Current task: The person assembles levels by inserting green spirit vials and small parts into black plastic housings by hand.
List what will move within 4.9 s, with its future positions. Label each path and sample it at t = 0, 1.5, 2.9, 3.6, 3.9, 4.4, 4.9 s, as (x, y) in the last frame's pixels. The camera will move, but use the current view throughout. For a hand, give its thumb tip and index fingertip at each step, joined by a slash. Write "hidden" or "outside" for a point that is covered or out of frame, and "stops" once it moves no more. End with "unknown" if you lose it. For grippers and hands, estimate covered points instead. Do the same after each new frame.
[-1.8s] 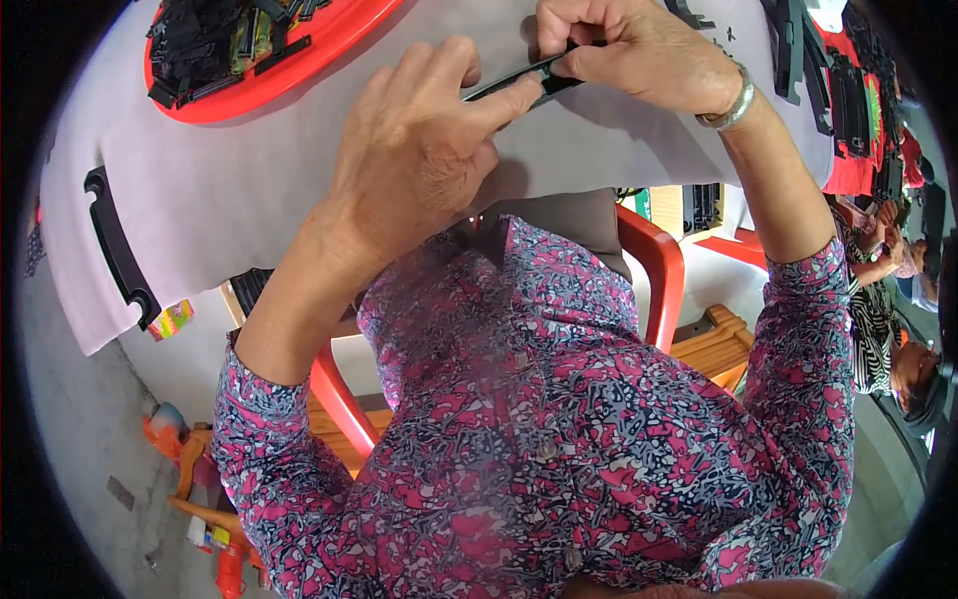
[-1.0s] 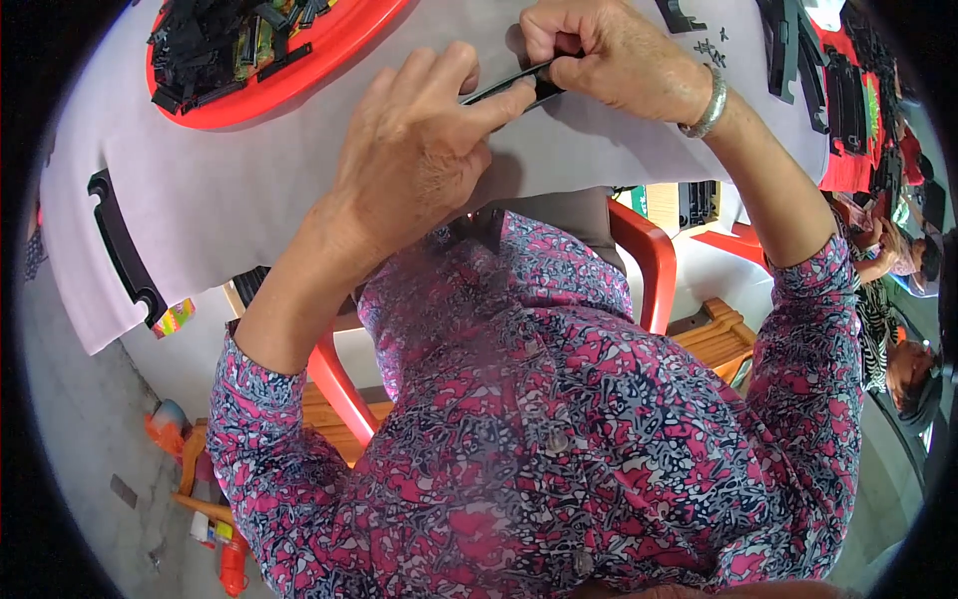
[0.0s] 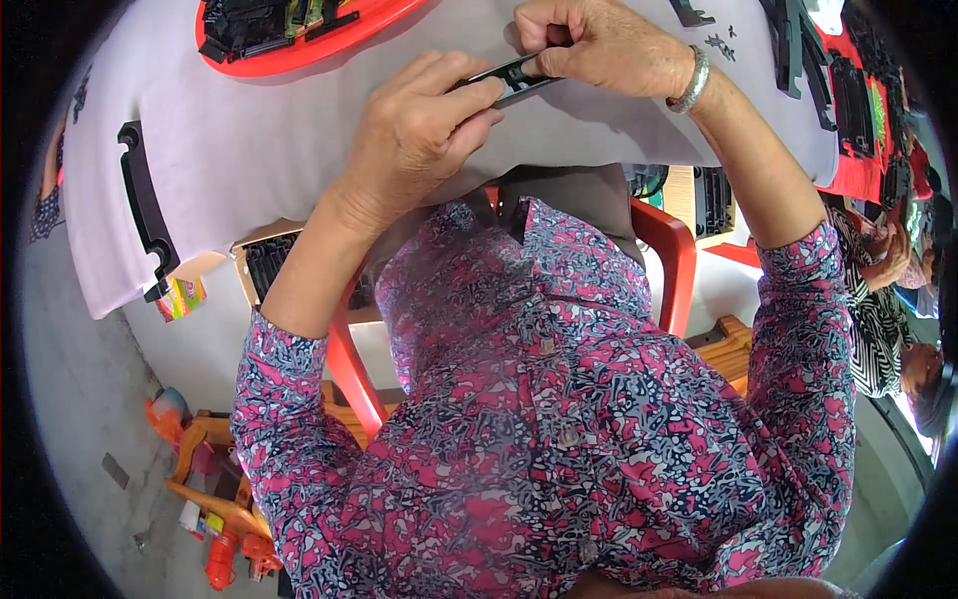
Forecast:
black plastic level housing: (506, 81) (503, 84) (506, 83) (503, 74) (501, 78) (510, 87) (528, 83)
left hand: (488, 113)/(497, 91) (477, 114)/(499, 90) (486, 107)/(501, 78) (479, 77)/(497, 51) (477, 77)/(488, 59) (486, 87)/(482, 79) (502, 86)/(496, 69)
right hand: (537, 66)/(556, 53) (525, 71)/(551, 67) (521, 69)/(528, 66) (527, 62)/(526, 62) (523, 66)/(530, 66) (535, 74)/(554, 70) (547, 73)/(556, 70)

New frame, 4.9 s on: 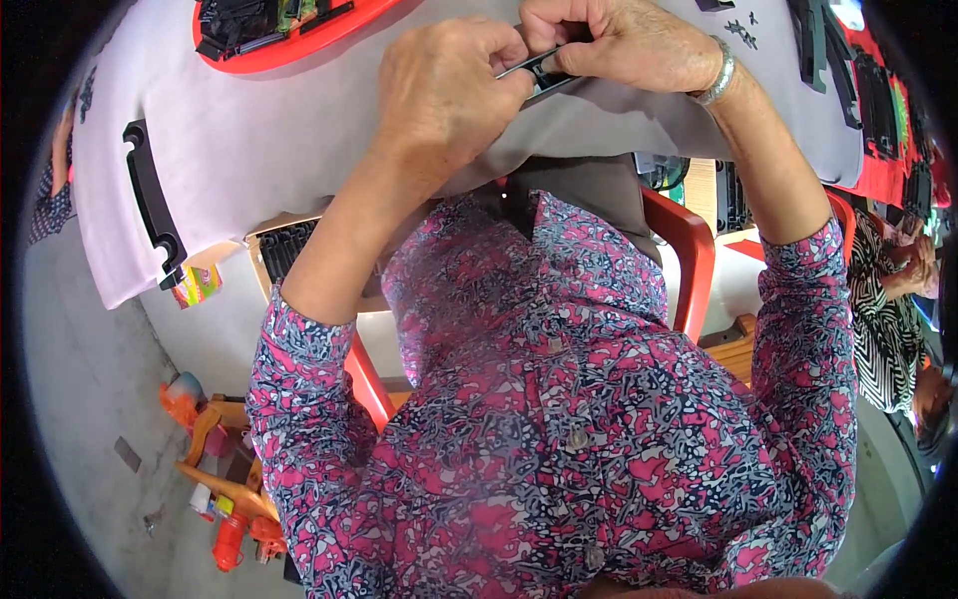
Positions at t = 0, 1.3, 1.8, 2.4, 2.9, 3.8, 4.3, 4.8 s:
black plastic level housing: (539, 75) (507, 90) (504, 97) (501, 112) (504, 121) (524, 127) (515, 96) (556, 79)
left hand: (514, 78)/(508, 61) (489, 88)/(484, 67) (484, 93)/(490, 72) (488, 107)/(490, 87) (484, 117)/(487, 94) (502, 118)/(513, 101) (493, 97)/(504, 78) (523, 76)/(530, 54)
right hand: (558, 65)/(567, 62) (526, 66)/(544, 57) (522, 71)/(549, 64) (514, 90)/(541, 84) (518, 100)/(538, 97) (533, 117)/(542, 114) (516, 92)/(523, 84) (597, 68)/(593, 53)

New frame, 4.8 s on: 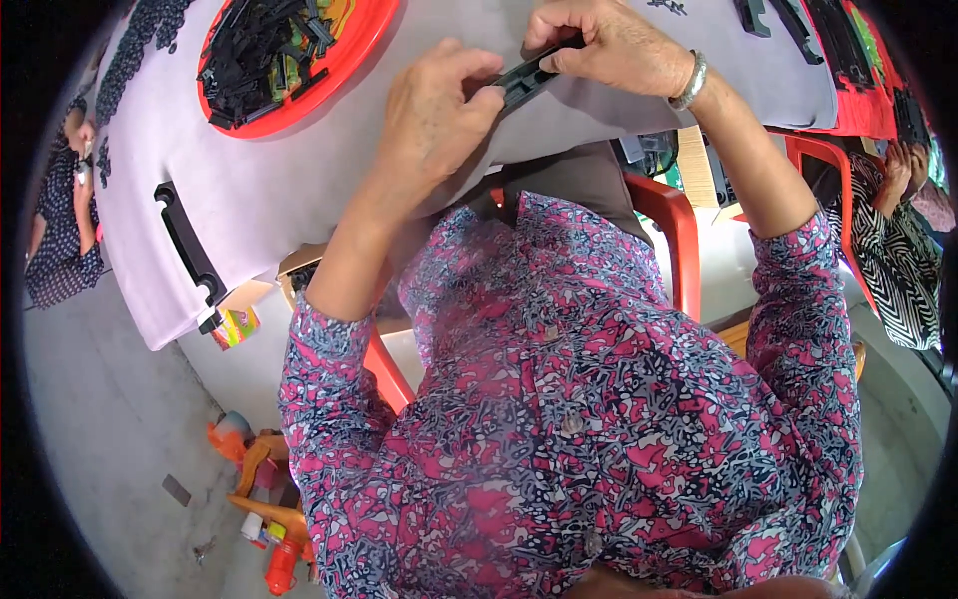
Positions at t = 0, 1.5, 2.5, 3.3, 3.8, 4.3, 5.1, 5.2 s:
black plastic level housing: (516, 84) (527, 92) (526, 93) (234, 187) (177, 248) (181, 235) (169, 244) (167, 251)
black plastic level housing: (751, 15) (751, 15) (751, 15) (751, 15) outside outside (451, 88) (446, 89)
left hand: (485, 88)/(489, 66) (507, 89)/(503, 77) (503, 90)/(504, 75) (251, 204)/(222, 196) (182, 240)/(153, 242) (192, 231)/(165, 235) (180, 253)/(147, 250) (181, 259)/(157, 255)
right hand: (551, 64)/(544, 51) (539, 80)/(551, 69) (539, 69)/(550, 69) (509, 23)/(495, 6) outside outside (539, 83)/(507, 36) (538, 84)/(506, 38)

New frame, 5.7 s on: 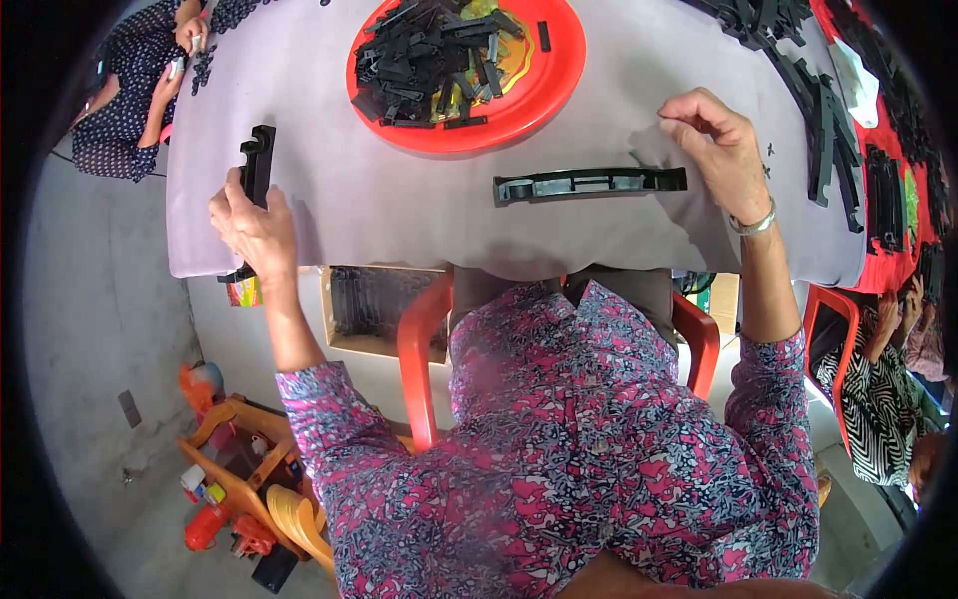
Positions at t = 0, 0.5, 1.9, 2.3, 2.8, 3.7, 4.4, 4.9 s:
black plastic level housing: (590, 184) (590, 184) (590, 184) (590, 184) (628, 165) (610, 218) (590, 191) (580, 195)
green spirit vial: hidden hidden (590, 192) (592, 194) (697, 227) (676, 197) (606, 196) (575, 195)
left hand: (265, 191)/(235, 169) (524, 204)/(506, 151) (603, 210)/(589, 177) (611, 195)/(605, 189) (616, 155)/(617, 143) (596, 158)/(612, 141) (550, 216)/(555, 185) (563, 215)/(572, 173)
right hand: (668, 126)/(662, 119) (524, 52)/(526, 47) (624, 213)/(624, 198) (620, 212)/(619, 196) (695, 242)/(699, 234) (679, 215)/(679, 209) (635, 208)/(629, 196) (596, 193)/(594, 180)

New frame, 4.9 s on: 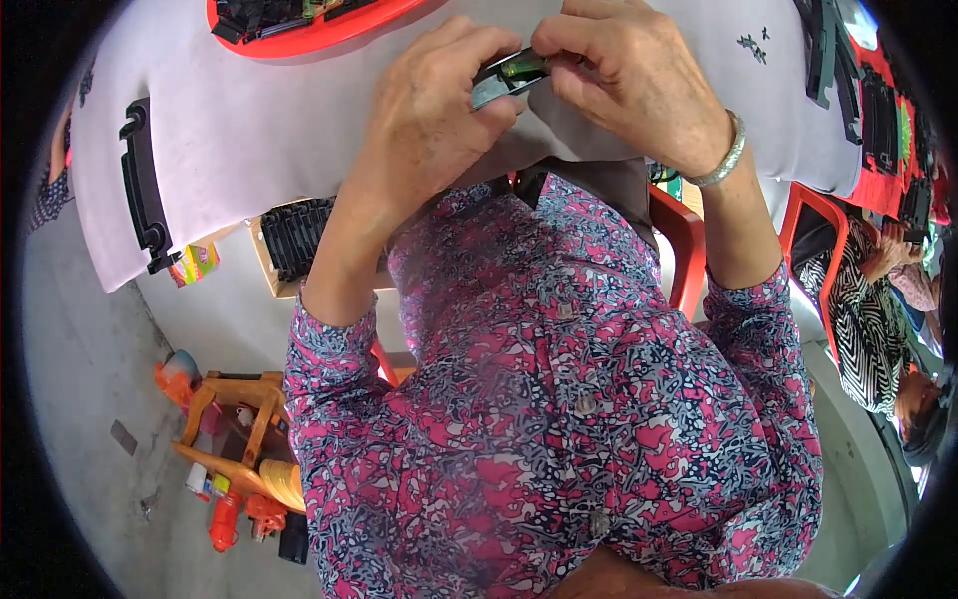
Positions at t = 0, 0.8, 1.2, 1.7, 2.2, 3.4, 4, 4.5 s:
black plastic level housing: (527, 69) (534, 63) (525, 60) (538, 59) (532, 53) (507, 67) (499, 67) (532, 55)
green spirit vial: (519, 67) (524, 58) (522, 57) (520, 57) (519, 52) (498, 66) (493, 63) (514, 57)
left hand: (507, 97)/(513, 43) (506, 61)/(513, 36) (498, 66)/(501, 48) (495, 61)/(495, 41) (493, 51)/(491, 35) (486, 104)/(488, 51) (468, 98)/(477, 51) (485, 96)/(484, 52)
right hand: (550, 61)/(546, 45) (547, 48)/(551, 42) (526, 63)/(531, 55) (576, 51)/(577, 35) (562, 64)/(544, 47) (536, 98)/(525, 70) (523, 88)/(532, 85) (597, 77)/(589, 52)

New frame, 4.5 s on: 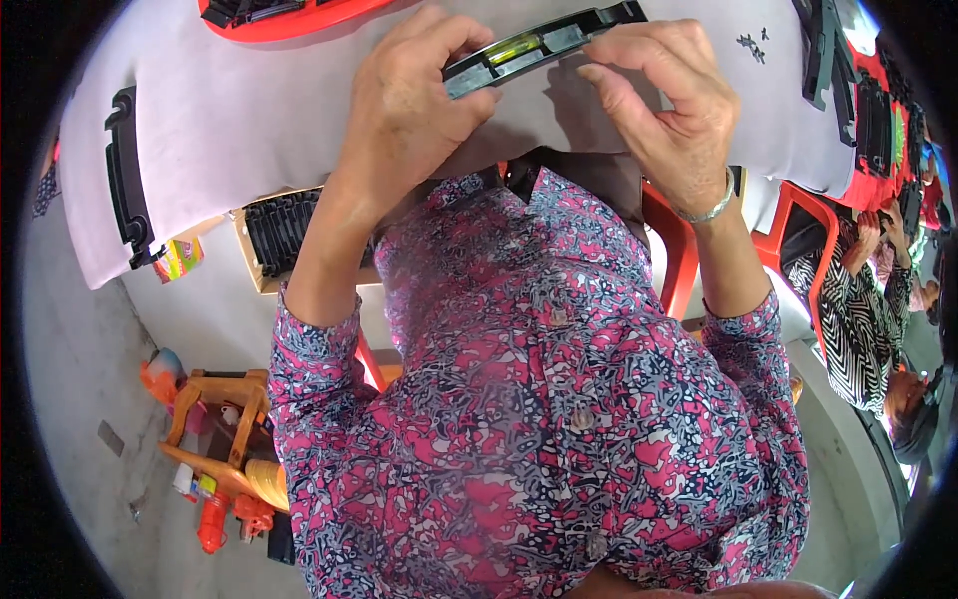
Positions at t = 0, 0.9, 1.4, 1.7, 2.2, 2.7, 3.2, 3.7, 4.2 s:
black plastic level housing: (531, 48) (515, 52) (531, 47) (550, 37) (529, 44) (519, 46) (500, 45) (504, 51) (519, 57)
green spirit vial: (513, 49) (512, 50) (511, 50) (529, 45) hidden hidden hidden (483, 53) (504, 57)
left hand: (482, 87)/(483, 43) (495, 84)/(490, 41) (490, 79)/(485, 25) (517, 49)/(519, 21) (492, 42)/(493, 28) (484, 46)/(484, 31) (460, 47)/(461, 36) (433, 47)/(443, 15) (469, 101)/(466, 48)
right hand: (597, 72)/(592, 46) (528, 99)/(494, 62) (642, 55)/(654, 41) (614, 17)/outside (572, 19)/(590, 21) (566, 20)/(582, 19) (550, 20)/(575, 18) (558, 21)/(573, 20) (581, 26)/(598, 28)

